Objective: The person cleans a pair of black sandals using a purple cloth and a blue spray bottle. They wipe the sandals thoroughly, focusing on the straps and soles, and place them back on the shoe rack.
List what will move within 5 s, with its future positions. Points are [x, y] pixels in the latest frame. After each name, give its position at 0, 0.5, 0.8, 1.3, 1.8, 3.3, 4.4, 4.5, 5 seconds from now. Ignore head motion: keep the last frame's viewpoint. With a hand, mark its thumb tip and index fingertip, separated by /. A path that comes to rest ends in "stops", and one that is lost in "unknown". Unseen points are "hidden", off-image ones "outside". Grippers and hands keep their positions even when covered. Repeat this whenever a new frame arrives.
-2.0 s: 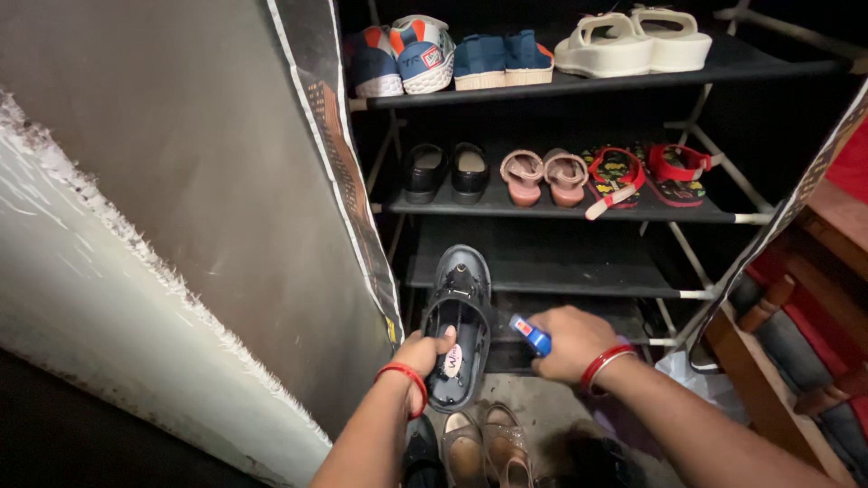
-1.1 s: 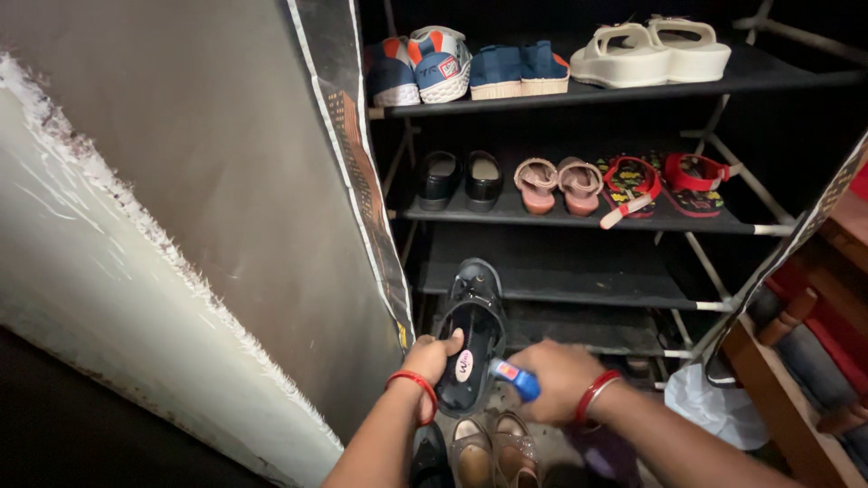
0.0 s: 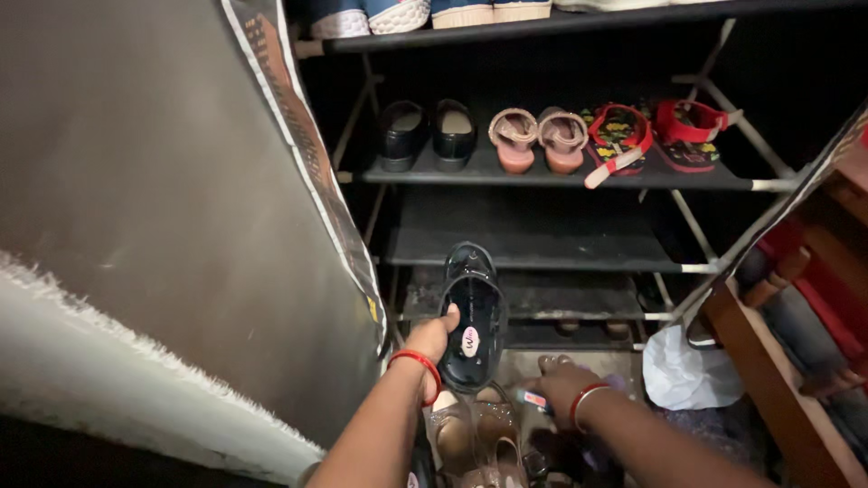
black sandal: [471, 319] [477, 308] [486, 256] [462, 252] [466, 264] [458, 277] [447, 286] [437, 285] [434, 280]
blue spray bottle: [545, 415] [502, 421] stops
purple cloth: [602, 442] [541, 374] [540, 323] [486, 310] [503, 374] [475, 312] [461, 330] [453, 336] [444, 328]
left hand: [456, 305]/[465, 321] [461, 292]/[456, 307] [490, 291]/[480, 295] [459, 270]/[461, 289] [451, 265]/[446, 285] [438, 281]/[440, 307] [409, 274]/[458, 304] [403, 271]/[458, 306] [435, 287]/[462, 288]
right hand: [559, 424]/[518, 388] [536, 325]/[528, 288] [466, 303]/[497, 279] [503, 316]/[469, 271] [503, 355]/[472, 327] [488, 329]/[466, 303] [474, 354]/[438, 334] [481, 357]/[440, 342] [476, 350]/[435, 336]

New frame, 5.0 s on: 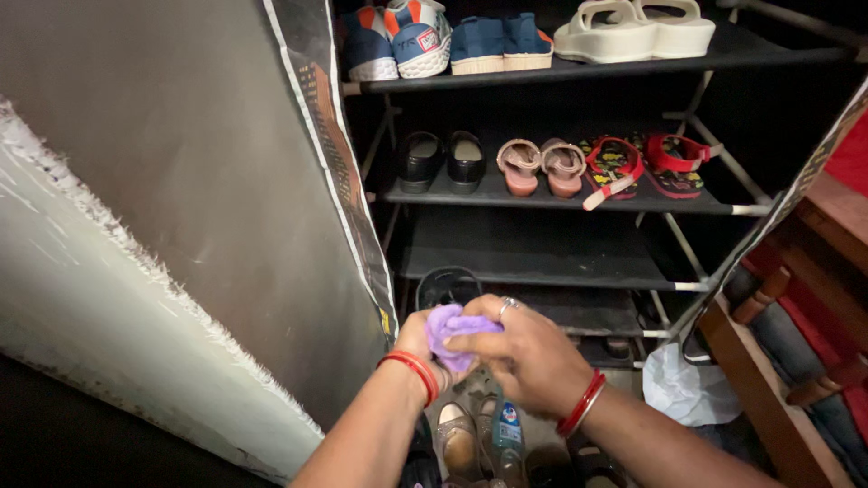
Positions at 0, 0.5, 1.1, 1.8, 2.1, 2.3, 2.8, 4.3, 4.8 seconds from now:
black sandal: [448, 298] [449, 295] [486, 343] [492, 359] [492, 356] [504, 351] [507, 350] [498, 308] [494, 310]
purple cloth: [458, 336] [503, 327] [530, 327] [534, 303] [511, 309] [533, 300] [522, 298] [491, 304] [504, 289]
left hand: [449, 304]/[473, 307] [446, 295]/[477, 306] [486, 366]/[467, 328] [471, 380]/[474, 328] [477, 367]/[473, 318] [475, 366]/[483, 320] [481, 364]/[486, 320] [487, 340]/[467, 300] [490, 335]/[471, 298]
right hand: [486, 358]/[450, 342] [507, 331]/[486, 301] [520, 317]/[503, 295] [557, 317]/[531, 297] [529, 325]/[507, 314] [555, 307]/[531, 288] [549, 308]/[523, 287] [512, 322]/[495, 304] [516, 309]/[503, 291]

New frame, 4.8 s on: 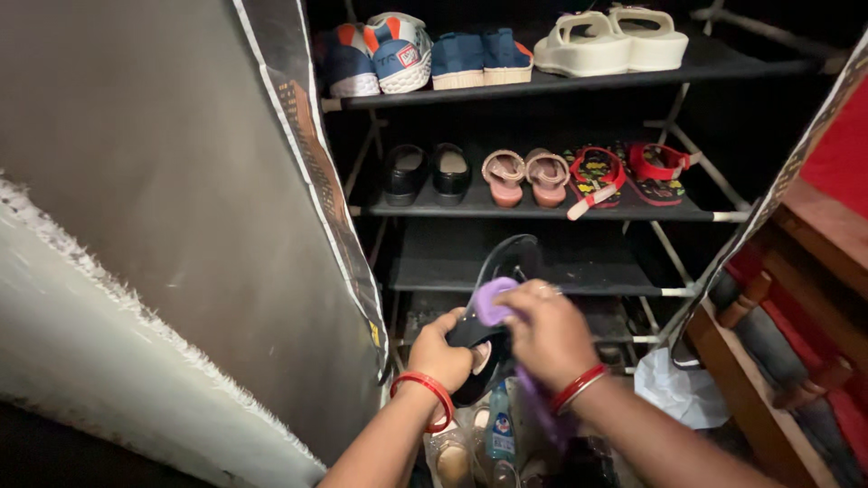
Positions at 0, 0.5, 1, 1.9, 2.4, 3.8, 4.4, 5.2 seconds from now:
black sandal: [488, 323] [490, 322] [486, 320] [499, 330] [508, 319] [480, 339] [480, 324] [488, 324]
purple cloth: [498, 302] [509, 307] [501, 310] [558, 379] [534, 375] [510, 310] [512, 317] [552, 303]
left hand: [485, 348]/[465, 310] [490, 352]/[467, 313] [483, 349]/[464, 314] [482, 359]/[477, 324] [471, 329]/[464, 351] [455, 308]/[462, 318] [449, 308]/[457, 314] [446, 307]/[454, 310]
right hand: [510, 322]/[497, 305] [520, 322]/[507, 304] [512, 326]/[500, 308] [526, 301]/[531, 286] [516, 306]/[523, 278] [532, 339]/[509, 309] [540, 344]/[499, 304] [534, 298]/[549, 259]

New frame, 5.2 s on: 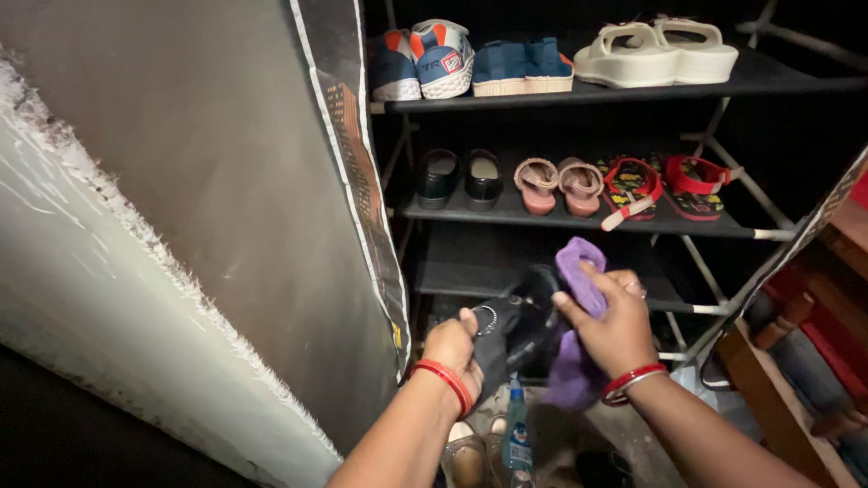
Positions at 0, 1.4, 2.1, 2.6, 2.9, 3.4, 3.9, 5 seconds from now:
black sandal: [513, 329] [501, 312] [523, 327] [515, 323] [522, 322] [510, 317] [491, 304] [520, 313]
purple cloth: [579, 312] [569, 322] [612, 294] [586, 330] [609, 353] [575, 341] [527, 382] [589, 347]
left hand: [471, 310]/[478, 314] [487, 361]/[459, 321] [489, 381]/[465, 323] [488, 375]/[467, 313] [502, 375]/[478, 320] [502, 345]/[491, 342] [501, 320]/[498, 342] [516, 351]/[496, 340]
right hand: [561, 306]/[578, 268] [593, 338]/[559, 315] [634, 313]/[612, 283] [579, 302]/[583, 293] [590, 292]/[602, 283] [576, 292]/[585, 289] [515, 335]/[519, 311] [594, 280]/[599, 262]

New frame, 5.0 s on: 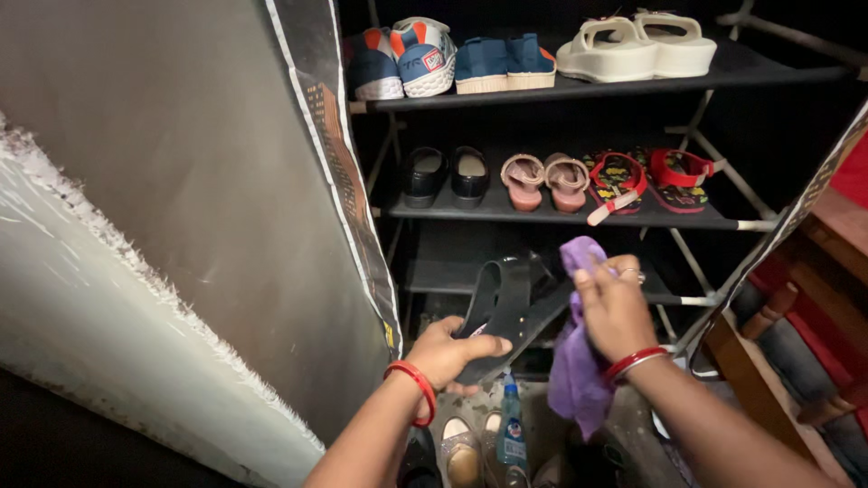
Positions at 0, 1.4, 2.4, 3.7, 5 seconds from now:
black sandal: [509, 309] [494, 318] [507, 348] [500, 361] [491, 311]
purple cloth: [578, 342] [567, 307] [607, 390] [553, 320] [491, 340]
left hand: [504, 347]/[486, 336] [478, 364]/[456, 322] [465, 396]/[471, 324] [472, 381]/[456, 340] [466, 308]/[476, 321]
right hand: [581, 275]/[586, 257] [590, 315]/[568, 295] [571, 328]/[565, 299] [570, 335]/[540, 310] [503, 367]/[483, 332]

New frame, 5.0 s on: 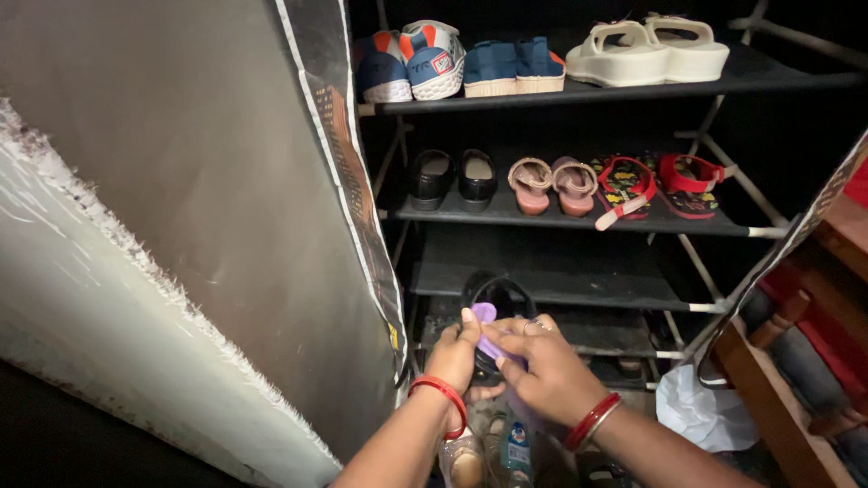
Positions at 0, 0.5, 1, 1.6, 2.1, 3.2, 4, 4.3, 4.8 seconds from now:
black sandal: [494, 312] [522, 328] [525, 335] [510, 325] [497, 316] [482, 316] [491, 329] [470, 315] [472, 313]
purple cloth: [494, 342] [563, 413] [571, 417] [562, 407] [495, 348] [541, 369] [548, 370] [522, 374] [529, 378]
left hand: [469, 308]/[478, 321] [522, 335]/[500, 324] [522, 339]/[496, 328] [495, 310]/[475, 310] [456, 301]/[472, 320] [455, 303]/[482, 319] [477, 324]/[506, 351] [467, 319]/[489, 350] [469, 323]/[490, 338]
right hand: [506, 369]/[485, 333] [543, 332]/[546, 334] [543, 339]/[546, 331] [529, 340]/[521, 322] [521, 366]/[504, 352] [523, 339]/[516, 323] [526, 325]/[527, 301] [505, 349]/[503, 327] [509, 351]/[514, 324]

